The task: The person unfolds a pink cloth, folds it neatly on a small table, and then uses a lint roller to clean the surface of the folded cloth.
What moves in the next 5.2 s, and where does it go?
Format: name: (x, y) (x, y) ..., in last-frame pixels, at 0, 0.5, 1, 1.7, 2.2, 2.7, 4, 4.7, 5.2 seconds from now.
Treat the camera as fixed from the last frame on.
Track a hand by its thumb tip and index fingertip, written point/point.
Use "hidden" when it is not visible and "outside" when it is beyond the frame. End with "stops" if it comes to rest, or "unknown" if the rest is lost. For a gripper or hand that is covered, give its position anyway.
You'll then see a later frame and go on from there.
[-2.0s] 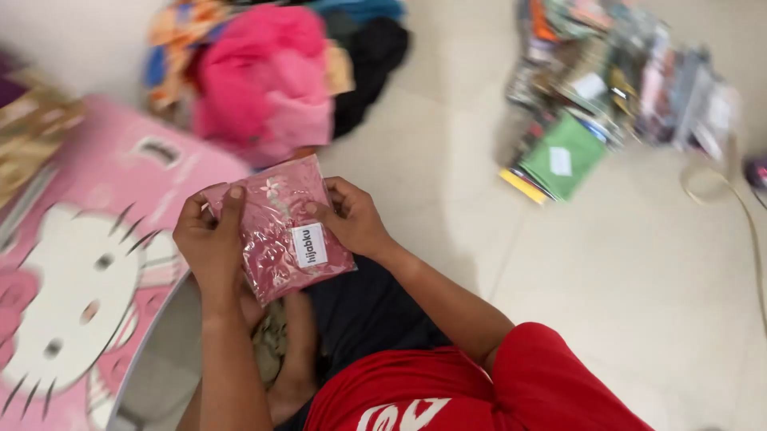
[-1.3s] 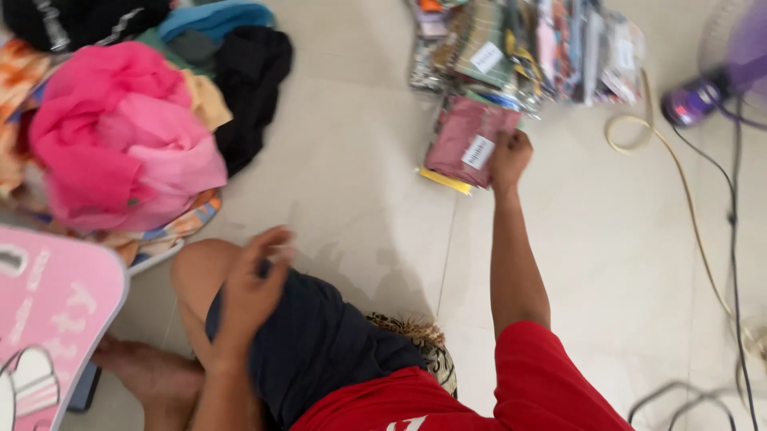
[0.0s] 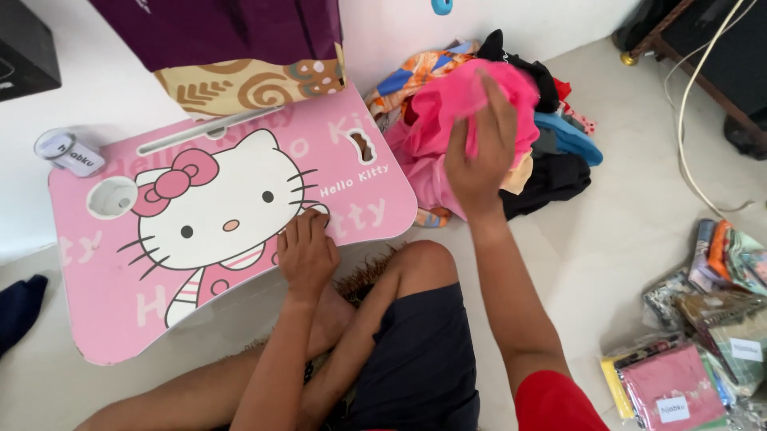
bright pink sheer cloth: (461, 120) (434, 296) (319, 349) (118, 392) outside hidden outside (188, 306) (216, 358)
left hand: (319, 232)/(323, 214) (358, 397)/(353, 379) (218, 376)/(249, 364) outside unknown
right hand: (460, 119)/(468, 95) outside (285, 315)/(291, 302) (282, 306)/(258, 309) outside/(333, 392) (347, 194)/(325, 201) (281, 261)/(282, 258) unknown

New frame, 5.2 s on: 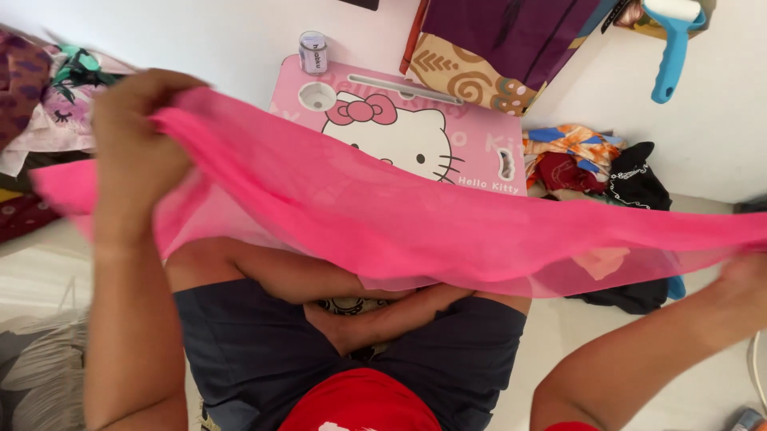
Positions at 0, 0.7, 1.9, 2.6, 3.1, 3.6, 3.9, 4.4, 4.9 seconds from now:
bright pink sheer cloth: (383, 221) (393, 227) (374, 231) (390, 240) (389, 240) (394, 271) (375, 265) (375, 277) (378, 271)
left hand: (199, 108)/(205, 87) (322, 205)/(332, 182) (309, 153)/(311, 149) (289, 154)/(294, 152) (172, 143)/(170, 135) (82, 166)/(84, 156) (354, 201)/(350, 189) (396, 247)/(392, 216) (400, 223)/(404, 192)
right hand: outside/(765, 221) (487, 210)/(489, 201) (480, 240)/(478, 235) (521, 206)/(530, 202) (662, 241)/(675, 234) (704, 303)/(710, 288) (438, 243)/(444, 236) (396, 253)/(399, 227) (399, 234)/(405, 226)

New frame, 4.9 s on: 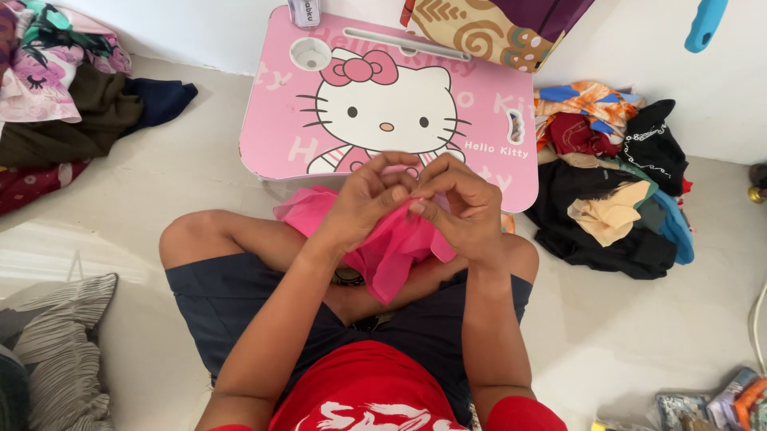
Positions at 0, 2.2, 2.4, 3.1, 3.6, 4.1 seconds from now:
bright pink sheer cloth: (386, 245) (406, 123) (396, 165) (408, 236) (402, 232) (400, 232)
right hand: (408, 206)/(415, 197) outside (700, 105)/(717, 110) (426, 187)/(432, 178) (430, 198)/(435, 185) (430, 203)/(433, 194)

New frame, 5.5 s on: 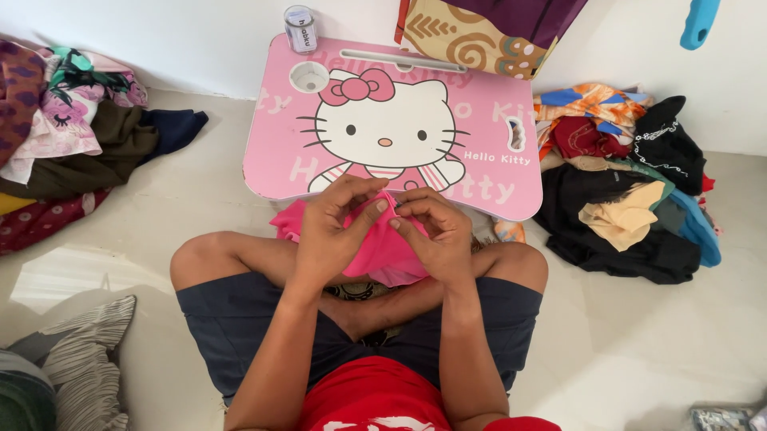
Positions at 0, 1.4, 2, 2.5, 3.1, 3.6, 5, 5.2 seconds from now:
bright pink sheer cloth: (379, 245) (371, 241) (343, 220) (330, 211) (305, 203) (284, 207) (401, 264) (395, 257)
left hand: (387, 202)/(389, 185) (378, 190)/(375, 184) (282, 143)/(266, 136) (215, 125)/(190, 120) (129, 92)/(105, 89) (31, 116)/(58, 105) (403, 195)/(426, 191) (398, 189)/(421, 175)
right hand: (389, 220)/(396, 214) (386, 232)/(395, 233) (398, 248)/(407, 240) (419, 234)/(416, 227) (424, 234)/(429, 229) (444, 245)/(452, 236) (415, 227)/(422, 231) (404, 241)/(412, 236)

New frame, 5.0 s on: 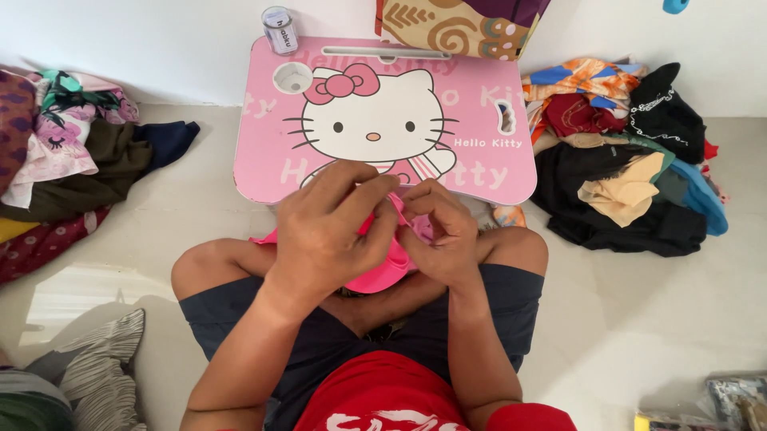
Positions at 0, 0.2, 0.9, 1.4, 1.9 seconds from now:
bright pink sheer cloth: (381, 257) (373, 251) (353, 244) (328, 224) (335, 218)
left hand: (373, 189)/(395, 183) (366, 183)/(386, 166) (335, 174)/(351, 148) (282, 138)/(293, 107) (268, 138)/(280, 101)
right hand: (395, 218)/(402, 223) (385, 234)/(392, 228) (381, 245)/(387, 235) (373, 243)/(376, 232) (403, 210)/(396, 201)

